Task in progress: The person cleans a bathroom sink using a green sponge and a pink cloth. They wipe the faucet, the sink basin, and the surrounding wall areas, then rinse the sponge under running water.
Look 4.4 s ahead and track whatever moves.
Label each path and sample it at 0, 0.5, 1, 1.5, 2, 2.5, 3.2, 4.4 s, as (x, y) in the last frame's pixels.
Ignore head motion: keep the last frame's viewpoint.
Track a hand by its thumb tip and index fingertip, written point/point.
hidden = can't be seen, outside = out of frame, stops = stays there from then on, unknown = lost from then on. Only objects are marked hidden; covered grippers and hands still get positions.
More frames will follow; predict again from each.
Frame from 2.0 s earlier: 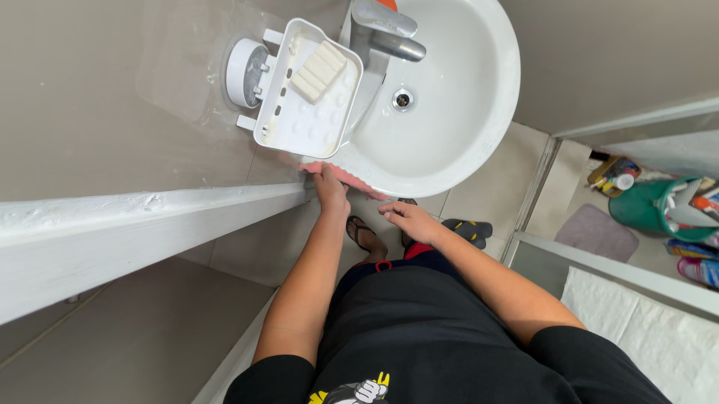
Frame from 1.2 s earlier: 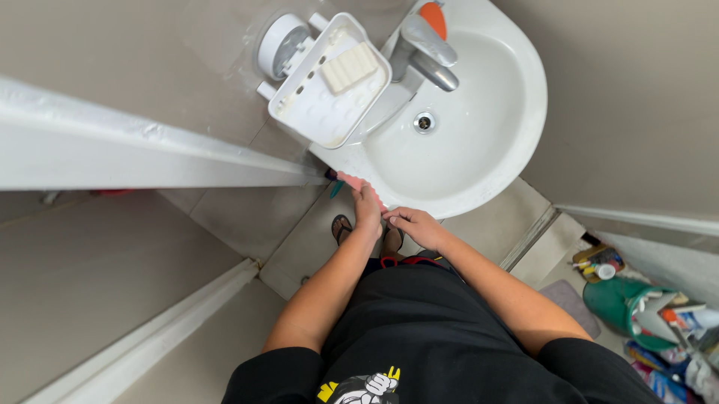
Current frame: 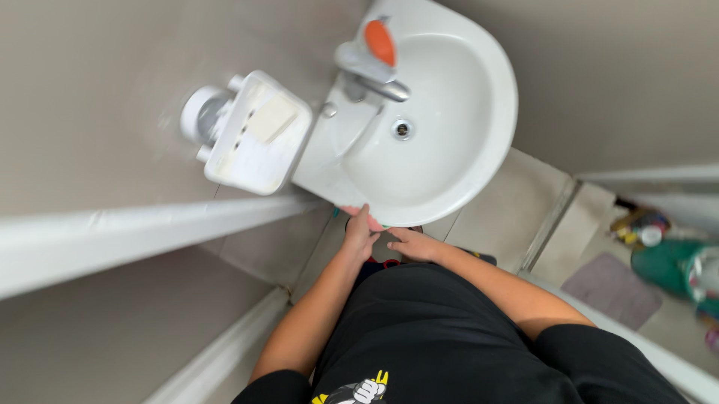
pink and green sponge cloth: (362, 215) (408, 277) (428, 252) (353, 231) (385, 214) (408, 194) (426, 191) (454, 170)
left hand: (366, 206)/(371, 208) (405, 299)/(397, 280) (395, 287)/(396, 272) (352, 246)/(353, 245) (352, 230)/(355, 231) (367, 203)/(371, 201) (396, 188)/(398, 186) (417, 211)/(415, 206)
right hand: (390, 247)/(380, 232) (430, 285)/(423, 272) (425, 254)/(422, 245) (377, 219)/(368, 213) (383, 211)/(378, 203) (402, 190)/(390, 184) (435, 191)/(426, 185) (452, 165)/(442, 173)

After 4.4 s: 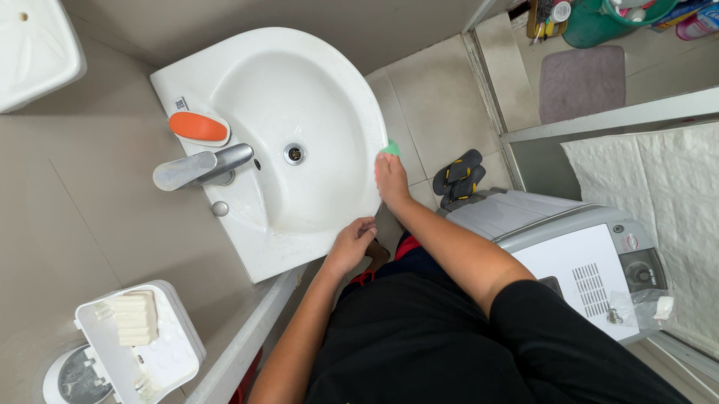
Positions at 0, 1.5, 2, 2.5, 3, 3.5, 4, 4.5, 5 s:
pink and green sponge cloth: (386, 157) (388, 81) (408, 78) (398, 52) (391, 119) (384, 140) (391, 56) (412, 70) outside
left hand: (373, 230)/(372, 220) (390, 175)/(385, 165) (409, 133)/(403, 127) (407, 142)/(403, 137) (372, 194)/(372, 183) (358, 195)/(360, 184) (382, 128)/(383, 123) (381, 53)/(381, 47) (383, 42)/(382, 33)
right hand: (380, 156)/(378, 167) (383, 82)/(381, 91) (402, 80)/(403, 90) (392, 61)/(397, 66) (383, 123)/(388, 129) (378, 142)/(377, 150) (388, 59)/(389, 70) (411, 47)/(407, 64) outside/(389, 3)

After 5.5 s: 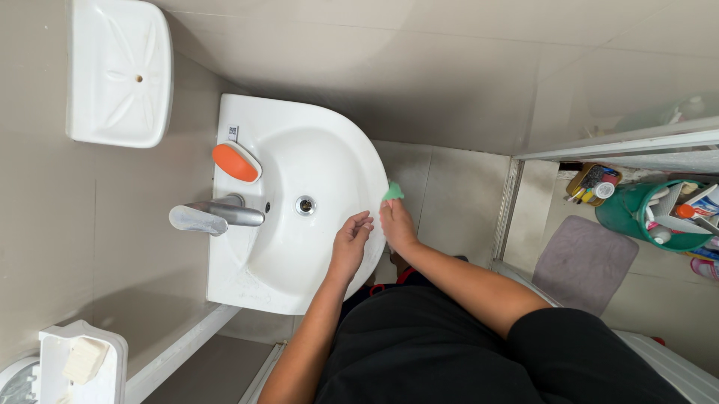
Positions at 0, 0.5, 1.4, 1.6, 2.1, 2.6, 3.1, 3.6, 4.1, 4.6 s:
pink and green sponge cloth: (391, 199) (376, 149) (401, 222) (394, 248) (390, 196) (395, 202) (367, 140) (356, 86) (390, 108) (374, 71)
left hand: (369, 225)/(369, 213) (370, 224)/(370, 212) (372, 251)/(373, 238) (373, 256)/(374, 243) (359, 263)/(361, 250) (357, 260)/(359, 245) (346, 220)/(346, 207) (359, 156)/(359, 146) (366, 164)/(364, 156) (369, 156)/(367, 147)
right hand: (384, 201)/(383, 208) (371, 157)/(376, 161) (401, 215)/(395, 224) (399, 232)/(392, 237) (381, 202)/(386, 206) (400, 220)/(397, 197) (377, 149)/(380, 125) (364, 93)/(365, 79) (392, 111)/(391, 103) (381, 79)/(378, 63)

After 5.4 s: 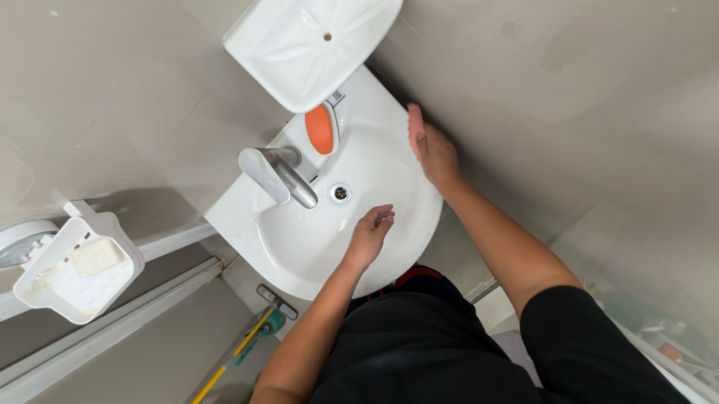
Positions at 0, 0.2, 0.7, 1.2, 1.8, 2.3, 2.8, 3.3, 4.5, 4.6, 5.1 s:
pink and green sponge cloth: (415, 127) (405, 130) (398, 114) (390, 128) (379, 107) (377, 102) (397, 123) (420, 141) (436, 222) (436, 213) (429, 182)
left hand: (391, 218)/(391, 207) (391, 213)/(392, 202) (388, 216)/(388, 205) (377, 231)/(377, 219) (376, 228)/(376, 216) (379, 239)/(379, 226) (392, 235)/(392, 223) (403, 242)/(404, 230) (399, 272)/(402, 258) (395, 274)/(396, 260) (397, 266)/(398, 253)
right hand: (421, 134)/(414, 124) (413, 147)/(418, 116) (403, 118)/(399, 124) (375, 86)/(375, 109) (384, 111)/(386, 86) (379, 99)/(380, 104) (404, 132)/(407, 124) (425, 153)/(430, 138) (433, 223)/(436, 219) (435, 216)/(438, 211) (427, 182)/(435, 166)

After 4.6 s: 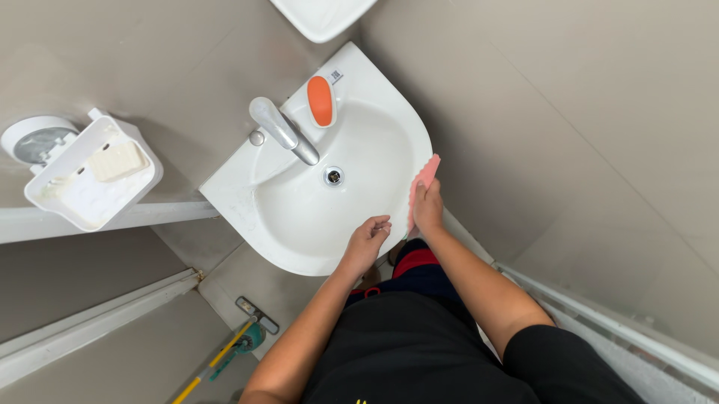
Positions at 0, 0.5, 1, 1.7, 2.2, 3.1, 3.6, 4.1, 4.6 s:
pink and green sponge cloth: (422, 182) (417, 146) (421, 154) (414, 139) (426, 163) (412, 215) (420, 185) (412, 227) (327, 220)
left hand: (388, 227)/(388, 218) (390, 221)/(389, 212) (386, 216)/(385, 208) (383, 210)/(382, 202) (367, 216)/(366, 206) (316, 251)/(321, 239) (335, 248)/(338, 230) (355, 235)/(356, 217) (278, 236)/(283, 216)
right hand: (422, 183)/(424, 181) (415, 145)/(421, 132) (422, 159)/(430, 137) (413, 161)/(425, 135) (425, 175)/(434, 151) (407, 217)/(411, 214) (412, 195)/(431, 177) (414, 224)/(414, 223) (341, 221)/(330, 209)

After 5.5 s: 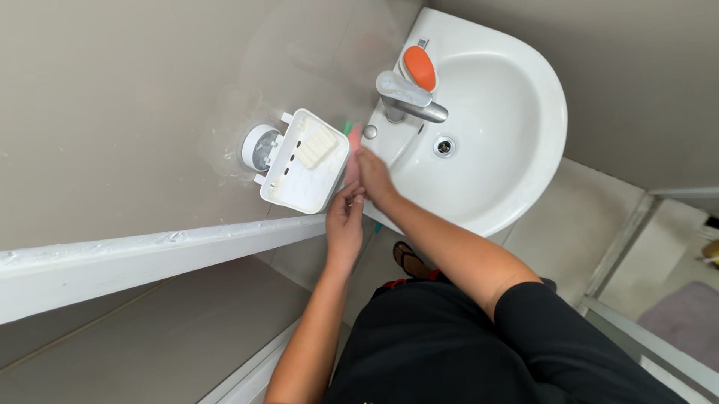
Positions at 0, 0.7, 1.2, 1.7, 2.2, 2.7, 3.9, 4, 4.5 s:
pink and green sponge cloth: (353, 148) (381, 129) (388, 144) (379, 137) (377, 123) (368, 113) (382, 130) (376, 144) (387, 111)
left hand: (359, 198)/(359, 183) (362, 207)/(359, 195) (369, 204)/(369, 194) (369, 212)/(368, 197) (365, 214)/(364, 200) (363, 216)/(362, 203) (382, 228)/(380, 217) stops
right hand: (360, 150)/(349, 149) (364, 137)/(369, 121) (371, 151)/(364, 148) (364, 145)/(370, 130) (362, 140)/(365, 119) (348, 148)/(358, 119) (364, 143)/(365, 134) (356, 159)/(356, 146) (385, 105)/(382, 103)

